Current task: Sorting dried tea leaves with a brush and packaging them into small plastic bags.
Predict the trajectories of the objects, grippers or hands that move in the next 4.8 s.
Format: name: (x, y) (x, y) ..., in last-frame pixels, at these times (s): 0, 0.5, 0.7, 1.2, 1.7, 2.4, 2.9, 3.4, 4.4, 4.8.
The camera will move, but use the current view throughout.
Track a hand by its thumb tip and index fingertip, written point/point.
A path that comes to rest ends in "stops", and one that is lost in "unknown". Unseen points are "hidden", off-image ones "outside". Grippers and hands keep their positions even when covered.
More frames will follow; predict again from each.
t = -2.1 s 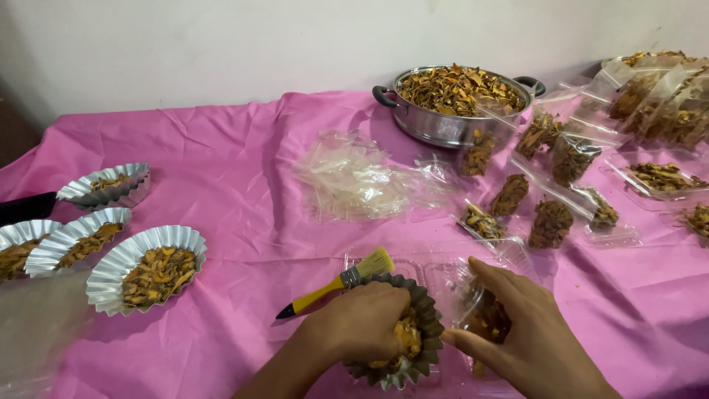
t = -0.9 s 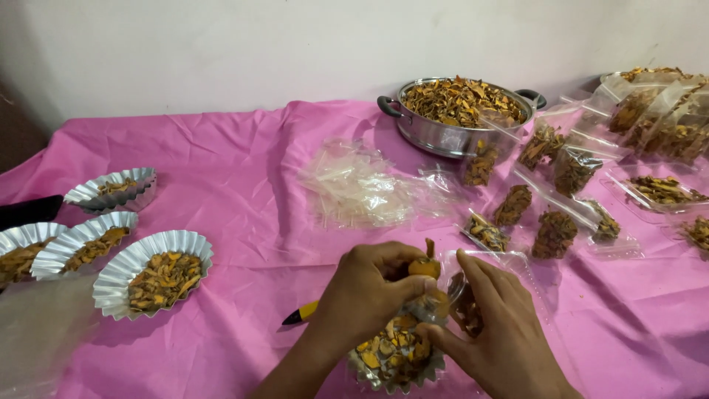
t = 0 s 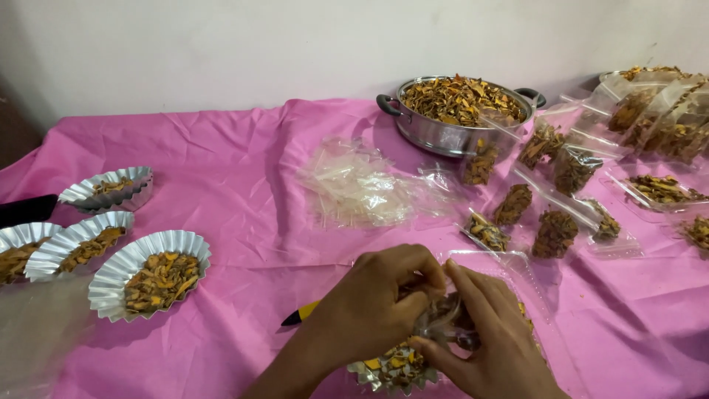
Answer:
fluted metal tin: (390, 357) (390, 357) (390, 357) (390, 357) (397, 334) (375, 259) (390, 242) (397, 243) (400, 237) (403, 243)
small clear zip bag of dried leaves: (449, 321) (462, 326) (458, 338) (507, 341) (501, 354) (463, 322) (457, 317) (454, 323) (448, 318) (448, 321)
left hand: (420, 295)/(436, 294) (440, 312)/(439, 278) (439, 339)/(450, 273) (405, 299)/(387, 304) (358, 293)/(360, 285) (327, 218)/(321, 232) (334, 204)/(330, 216) (342, 202)/(338, 211) (341, 201)/(344, 204) (344, 206)/(349, 209)
right hand: (417, 344)/(449, 258) (422, 352)/(459, 270) (410, 362)/(451, 290) (468, 365)/(485, 292) (460, 384)/(490, 292) (427, 350)/(451, 266) (419, 341)/(448, 259) (416, 349)/(446, 259) (413, 341)/(444, 259) (414, 343)/(445, 262)

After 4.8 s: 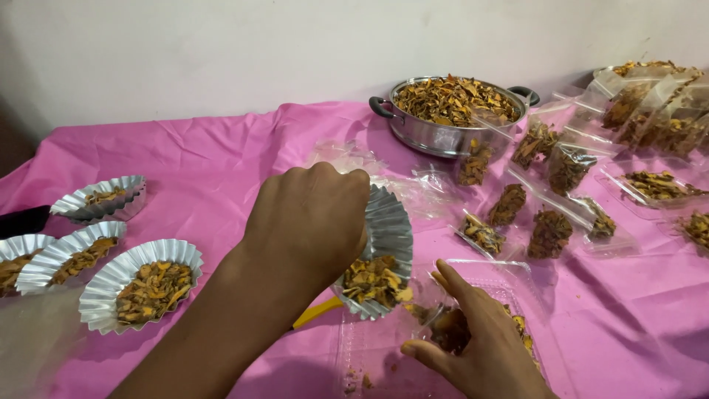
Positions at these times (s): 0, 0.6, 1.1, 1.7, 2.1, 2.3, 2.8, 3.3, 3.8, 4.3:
fluted metal tin: (378, 254) (385, 252) (386, 249) (389, 251) (388, 250) (389, 250) (394, 245) stops
left hand: (330, 213)/(336, 216) (335, 212)/(340, 218) (333, 207)/(343, 216) (338, 206)/(345, 218) (335, 204)/(345, 219) (337, 208)/(349, 219) (339, 202)/(351, 218) (341, 200)/(352, 215) (347, 200)/(357, 214) (351, 195)/(361, 216)

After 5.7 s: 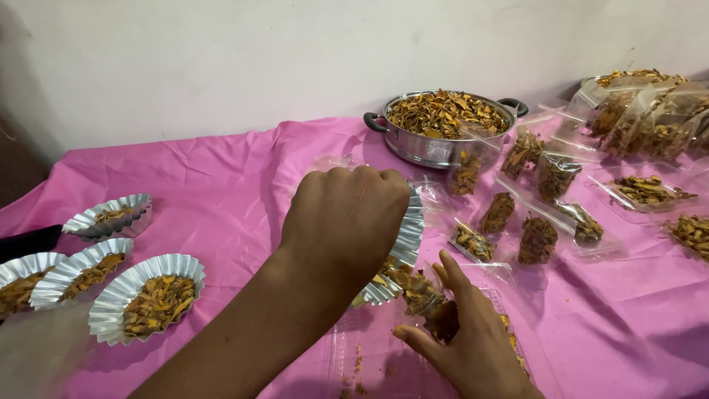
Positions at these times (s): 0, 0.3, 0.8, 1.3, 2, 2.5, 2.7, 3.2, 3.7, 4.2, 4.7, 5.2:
fluted metal tin: (399, 246) (409, 242) hidden hidden hidden (349, 267) (358, 330) (366, 342) (375, 335) (354, 305) stops
small clear zip bag of dried leaves: (433, 309) (437, 310) (438, 311) (432, 307) (436, 304) (467, 302) (467, 305) (493, 319) (506, 332) (499, 381) (491, 377) (510, 367)
left hand: (348, 213)/(370, 224) (361, 205)/(379, 221) (413, 225)/(430, 242) (387, 203)/(407, 226) (397, 183)/(413, 211) (305, 235)/(301, 242) (319, 291)/(319, 302) (322, 317)/(332, 301) (332, 317)/(334, 311) (512, 348)/(498, 352) (486, 348)/(479, 361) (512, 387)/(484, 384)
right hand: (400, 334)/(445, 252) (402, 334)/(448, 252) (405, 325)/(441, 252) (396, 327)/(444, 247) (401, 325)/(453, 247) (445, 309)/(490, 246) (464, 309)/(493, 242) (521, 321)/(519, 245) (550, 342)/(530, 253) (524, 347)/(489, 265) (527, 343)/(485, 269) (481, 373)/(447, 317)

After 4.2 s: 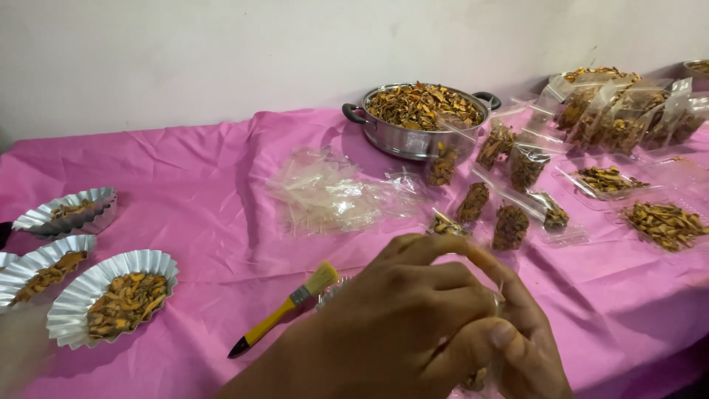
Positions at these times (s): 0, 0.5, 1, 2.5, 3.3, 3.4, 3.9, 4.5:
small clear zip bag of dried leaves: (483, 360) (475, 358) (492, 347) (462, 321) (493, 346) (495, 341) (484, 353) (498, 354)
left hand: (498, 327)/(483, 332) (469, 329)/(463, 343) (495, 365)/(468, 364) (420, 266)/(445, 278) (495, 334)/(475, 357) (498, 343)/(475, 367) (473, 310)/(476, 303) (461, 348)/(459, 349)
right hand: (506, 327)/(470, 251) (508, 323)/(466, 255) (464, 355)/(430, 303) (499, 371)/(501, 352) (466, 382)/(467, 284) (448, 358)/(445, 316) (480, 376)/(443, 320) (491, 368)/(468, 336)

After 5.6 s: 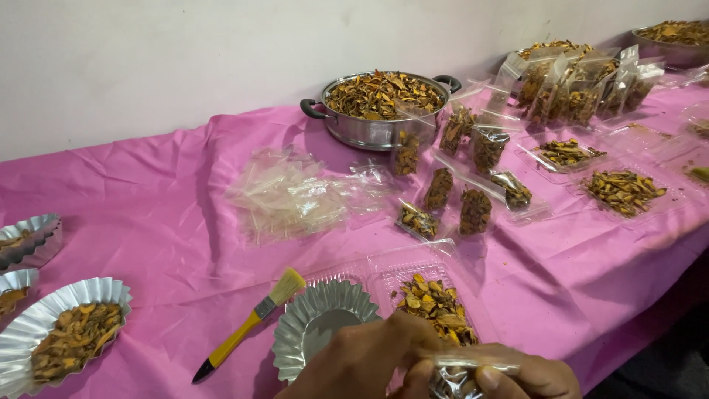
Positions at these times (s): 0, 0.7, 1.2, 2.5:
small clear zip bag of dried leaves: (463, 378) (468, 376) (458, 386) (495, 393)
left hand: (422, 360)/(432, 346) (430, 358)/(431, 359) (444, 381)/(436, 377) (437, 379)/(414, 384)
right hand: (479, 376)/(449, 354) (494, 365)/(467, 350) (475, 383)/(454, 372) unknown

